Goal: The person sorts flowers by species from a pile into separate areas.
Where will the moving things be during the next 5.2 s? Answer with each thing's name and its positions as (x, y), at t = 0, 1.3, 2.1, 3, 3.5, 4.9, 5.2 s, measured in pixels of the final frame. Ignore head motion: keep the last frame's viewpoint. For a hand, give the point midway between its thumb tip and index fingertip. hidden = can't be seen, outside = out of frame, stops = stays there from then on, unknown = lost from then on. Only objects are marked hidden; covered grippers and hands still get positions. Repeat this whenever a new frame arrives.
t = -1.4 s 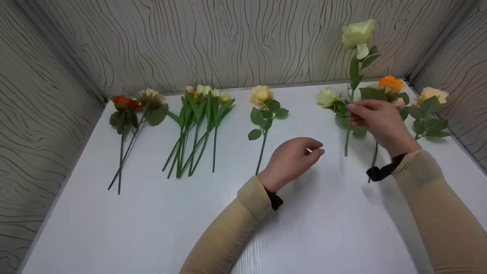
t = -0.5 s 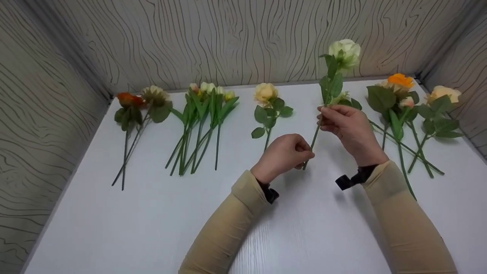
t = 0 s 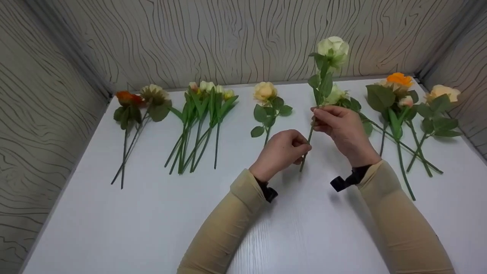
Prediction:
pale green-white rose: (319, 100) (281, 118) stops
pale green-white rose: (373, 123) (373, 123) (368, 125) (373, 116) (326, 101) (296, 111) (297, 113)
left hand: (315, 155) (269, 142) (294, 159) (320, 169) (309, 152) (300, 155) (301, 154)
right hand: (319, 118) (284, 132) (354, 117) (378, 123) (328, 109) (303, 121) (302, 123)

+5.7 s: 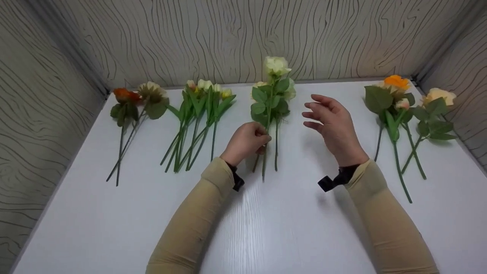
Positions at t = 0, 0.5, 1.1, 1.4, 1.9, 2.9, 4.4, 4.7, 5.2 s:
white tulip: (394, 141) (394, 141) (394, 141) (394, 141) (394, 141) (406, 120) (288, 109) (246, 105) (195, 116)
left hand: (276, 146) (277, 149) (275, 136) (297, 147) (332, 188) (321, 174) (288, 147) (247, 139) (204, 142)
right hand: (316, 108) (310, 111) (309, 115) (320, 115) (399, 139) (406, 123) (297, 116) (293, 119) (289, 122)

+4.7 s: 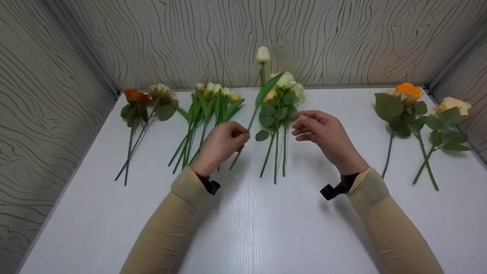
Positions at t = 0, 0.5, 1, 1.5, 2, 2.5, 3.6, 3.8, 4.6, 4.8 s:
white tulip: (256, 109) (205, 119) stops
cream sunflower: (393, 130) (393, 130) (393, 130) (393, 130) (393, 130) (385, 132) (306, 100) (305, 103) (227, 95) (145, 94)
left hand: (255, 143) (212, 145) (214, 144) (267, 147) (342, 189) (342, 188) (308, 150) (307, 152) (225, 133) (156, 129)
right hand: (302, 124) (298, 128) (298, 129) (321, 130) (402, 140) (383, 145) (308, 122) (308, 122) (303, 124) (302, 125)

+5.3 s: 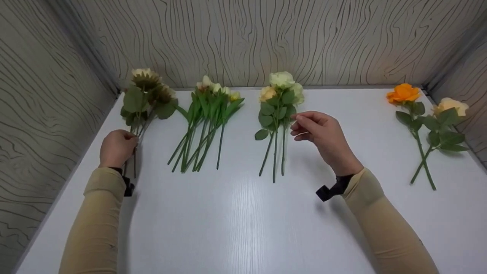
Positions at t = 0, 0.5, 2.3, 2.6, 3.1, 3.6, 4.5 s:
orange rose: (417, 133) (417, 133) (395, 118) (340, 110) (286, 120) (268, 110) (285, 113)
left hand: (142, 146) (160, 131) (337, 177) (314, 150) (294, 137) (277, 125) (284, 137)
right hand: (300, 125) (300, 127) (398, 140) (348, 132) (296, 150) (283, 165) (305, 140)

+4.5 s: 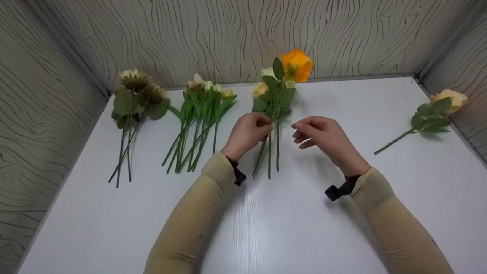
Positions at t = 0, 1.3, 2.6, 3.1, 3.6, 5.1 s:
orange rose: (277, 109) (277, 124) (277, 122) (283, 123) stops
peach rose: (421, 125) (421, 125) (421, 125) (421, 125) (420, 126) (306, 105)
left hand: (278, 132) (276, 139) (275, 146) (284, 139) (341, 185) (306, 155)
right hand: (299, 134) (299, 138) (299, 138) (319, 130) (415, 139) (310, 131)

